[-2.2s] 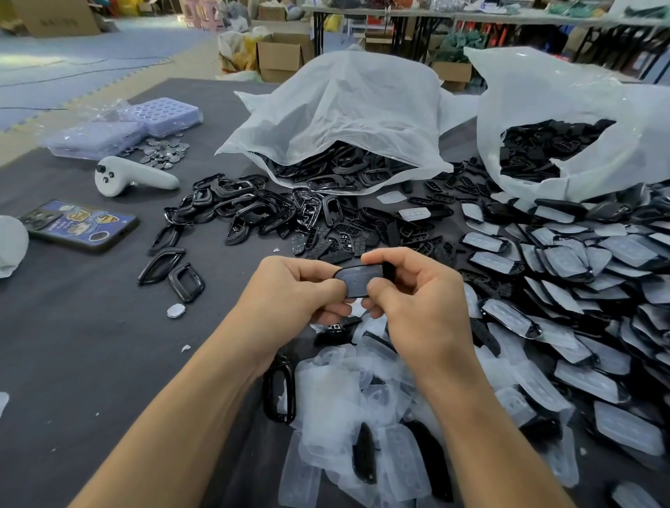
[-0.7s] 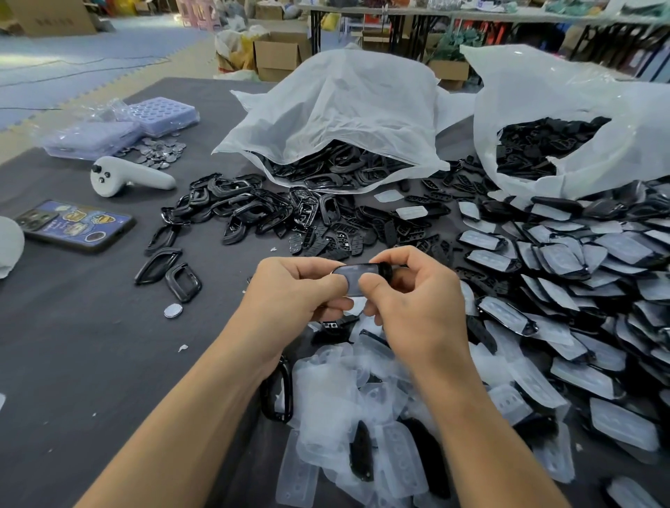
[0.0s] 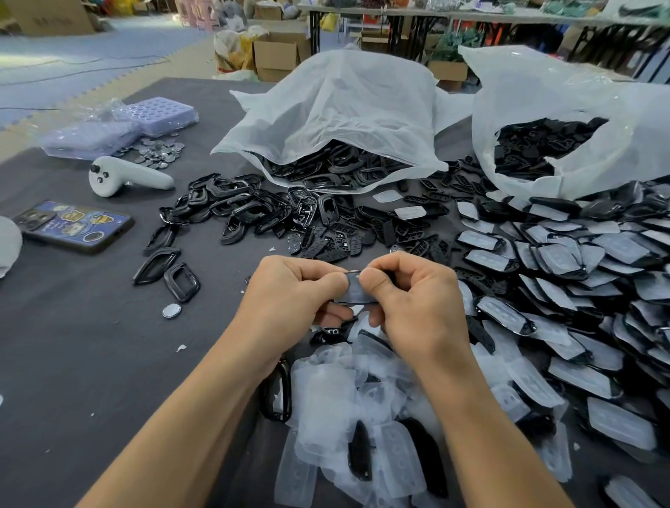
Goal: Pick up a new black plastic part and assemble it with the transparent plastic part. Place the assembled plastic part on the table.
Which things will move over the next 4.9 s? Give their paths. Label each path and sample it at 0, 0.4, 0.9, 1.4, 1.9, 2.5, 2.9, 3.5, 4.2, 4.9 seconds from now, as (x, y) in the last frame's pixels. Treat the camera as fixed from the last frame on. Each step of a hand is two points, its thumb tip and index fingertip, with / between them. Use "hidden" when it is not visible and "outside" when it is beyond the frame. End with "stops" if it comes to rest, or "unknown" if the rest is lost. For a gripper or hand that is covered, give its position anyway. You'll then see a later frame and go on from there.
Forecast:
black key fob shell with translucent cover: (361, 286) (362, 287) (505, 251) stops
glossy black key fob frame: hidden hidden hidden hidden (304, 245) (317, 266) (326, 267) (320, 268) (320, 267) (316, 275)
black button insert: hidden hidden hidden hidden (353, 261) (352, 274) (355, 271) (343, 268) (326, 267) (320, 274)
left hand: (341, 282)/(356, 288) (340, 273)/(352, 281) (282, 254)/(290, 226) (278, 230)/(280, 216) (305, 247)/(308, 249) (313, 280)/(312, 258) (321, 283)/(323, 259) (325, 284)/(321, 271) (327, 283)/(324, 271) (326, 289)/(327, 275)
right hand: (364, 274)/(363, 286) (354, 307)/(352, 269) (400, 246)/(380, 233) (344, 262)/(327, 254) (359, 264)/(348, 270) (355, 272)/(349, 249) (359, 270)/(359, 250) (350, 275)/(356, 265) (338, 285)/(338, 267) (339, 286)/(336, 281)

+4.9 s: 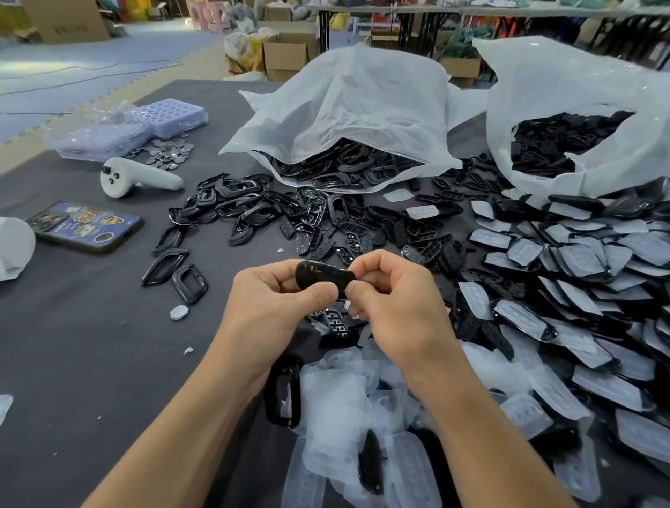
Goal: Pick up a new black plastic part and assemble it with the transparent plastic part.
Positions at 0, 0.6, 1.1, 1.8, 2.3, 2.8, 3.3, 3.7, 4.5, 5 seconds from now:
glossy black key fob frame: (325, 277) (327, 282) (319, 277) (322, 274) (328, 288) (324, 273) (321, 274) (319, 270) (338, 278) (338, 294)
black button insert: (329, 275) (331, 281) (325, 276) (326, 274) (330, 287) (326, 274) (323, 273) (321, 270) (339, 278) (340, 290)
left hand: (335, 291)/(336, 276) (333, 288)/(339, 285) (323, 278)/(322, 258) (328, 291)/(331, 269) (334, 287)/(340, 275) (325, 264)/(327, 281) (342, 294)/(326, 294) (328, 271)/(329, 279) (325, 288)/(337, 279) (339, 309)/(349, 282)
right hand: (348, 288)/(345, 283) (343, 287)/(346, 260) (333, 283)/(336, 290) (332, 292)/(331, 304) (321, 310)/(339, 322) (328, 289)/(331, 284) (329, 293)/(334, 290) (324, 282)/(333, 290) (351, 261)/(342, 260) (343, 283)/(341, 262)

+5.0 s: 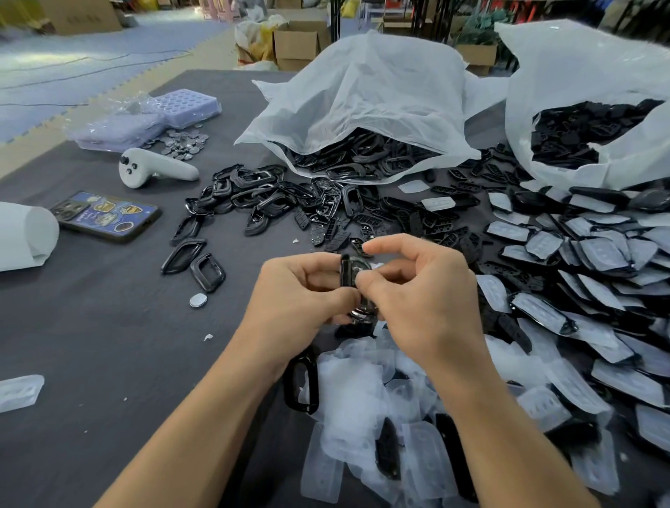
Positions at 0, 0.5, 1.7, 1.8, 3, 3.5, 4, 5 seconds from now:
glossy black key fob frame: (356, 285) (322, 275) (355, 295) (358, 299) (347, 288) (341, 283) (350, 280) (352, 282)
black button insert: (358, 281) (323, 275) (357, 293) (360, 297) (348, 286) (342, 281) (350, 276) (353, 278)
translucent plastic cover: hidden hidden hidden hidden (376, 274) (412, 253) (386, 254) (391, 287)
left hand: (356, 299)/(367, 273) (324, 284)/(324, 260) (353, 303)/(368, 268) (356, 306)/(375, 262) (345, 294)/(363, 273) (339, 285)/(356, 254) (350, 290)/(361, 250) (355, 293)/(364, 261)
right hand: (361, 274)/(359, 253) (393, 289)/(389, 265) (398, 282)/(389, 296) (395, 270)/(388, 288) (377, 274)/(373, 274) (435, 246)/(419, 247) (398, 262)/(392, 242) (386, 285)/(386, 276)

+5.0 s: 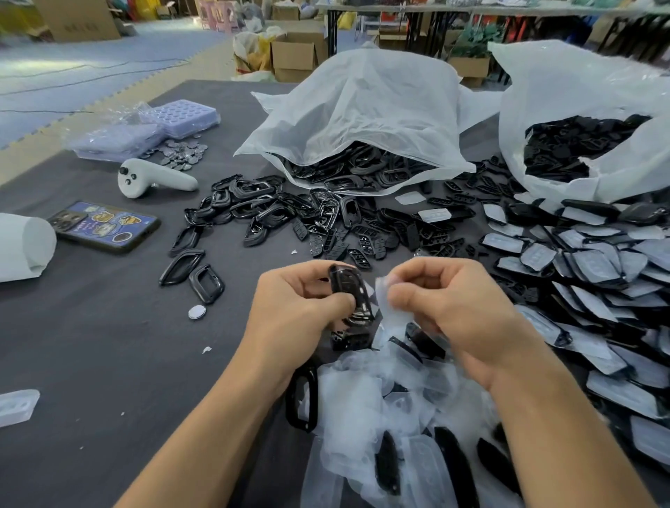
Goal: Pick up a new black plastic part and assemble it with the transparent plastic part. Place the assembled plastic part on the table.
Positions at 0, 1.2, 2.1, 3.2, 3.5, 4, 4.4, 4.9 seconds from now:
glossy black key fob frame: (351, 294) (364, 298) (356, 290) (365, 286) (360, 298) (368, 290) (356, 293) hidden
translucent plastic cover: (389, 300) (365, 298) (356, 290) (365, 286) (360, 299) (366, 290) (357, 293) hidden
left hand: (354, 305)/(362, 274) (355, 303)/(376, 291) (347, 288)/(361, 276) (342, 295)/(355, 290) (349, 280)/(361, 290) (349, 282)/(359, 279) (339, 296)/(349, 285) (296, 271)/(307, 263)
right hand: (384, 298)/(384, 289) (357, 284)/(377, 284) (362, 292)/(358, 287) (379, 274)/(373, 264) (362, 284)/(358, 287) (366, 300)/(357, 276) (362, 309)/(352, 279) (461, 274)/(504, 225)

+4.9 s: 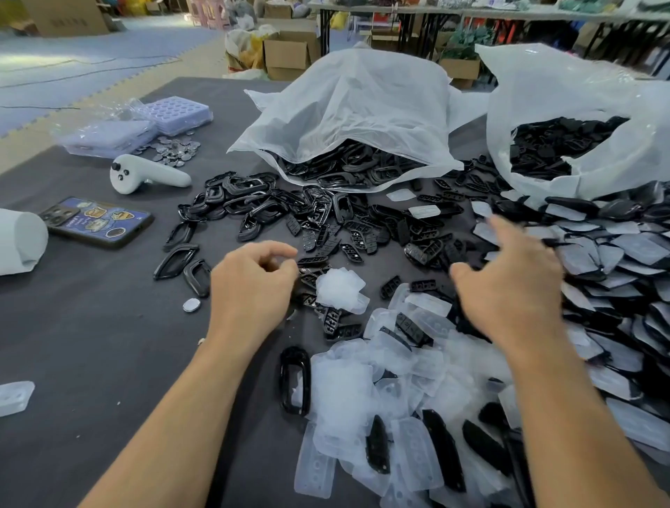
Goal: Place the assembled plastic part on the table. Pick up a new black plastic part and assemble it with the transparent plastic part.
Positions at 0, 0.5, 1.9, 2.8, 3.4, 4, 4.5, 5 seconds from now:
glossy black key fob frame: hidden (301, 258) (334, 228) (366, 264) (370, 264) (373, 260) (364, 249) (368, 251)
black button insert: hidden hidden (384, 254) (371, 265) (371, 267) (375, 270) (368, 277) (379, 263)
left hand: (291, 264)/(301, 257) (287, 260)/(299, 248) (318, 238)/(332, 231) (347, 269)/(355, 255) (354, 270)/(356, 247) (350, 262)/(358, 252) (346, 264)/(353, 256) (367, 279)/(376, 273)
right hand: (450, 266)/(490, 220) (375, 264)/(350, 252) (390, 263)/(384, 254) (383, 271)/(370, 244) (376, 264)/(372, 250) (380, 270)/(367, 253) (368, 284)/(366, 265) (382, 268)/(383, 257)

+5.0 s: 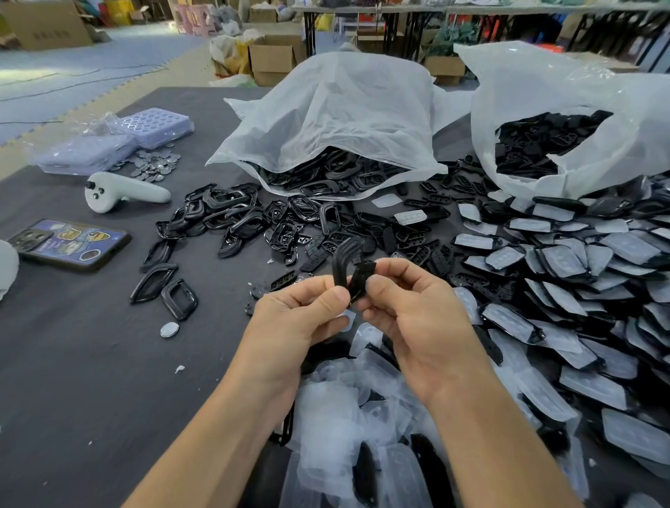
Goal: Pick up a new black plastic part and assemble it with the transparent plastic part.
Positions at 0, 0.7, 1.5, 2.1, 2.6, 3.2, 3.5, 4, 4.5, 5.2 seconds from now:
glossy black key fob frame: (348, 267) (356, 278) (344, 419) (311, 354) (238, 300) (303, 322) (307, 321) (314, 339) (269, 306) (308, 348)
left hand: (347, 299)/(359, 289) (348, 305)/(360, 284) (270, 277)/(292, 254) (317, 352)/(322, 355) (240, 294)/(245, 288) (304, 303)/(312, 282) (307, 324)/(324, 298) (301, 316)/(318, 307) (260, 294)/(261, 276) (301, 330)/(313, 306)
right hand: (365, 284)/(364, 272) (353, 290)/(357, 277) (331, 313)/(330, 313) (306, 324)/(306, 328) (254, 369)/(277, 374) (321, 294)/(317, 308) (318, 298)/(323, 316) (313, 308)/(318, 310) (320, 322)/(318, 295) (331, 318)/(332, 317)

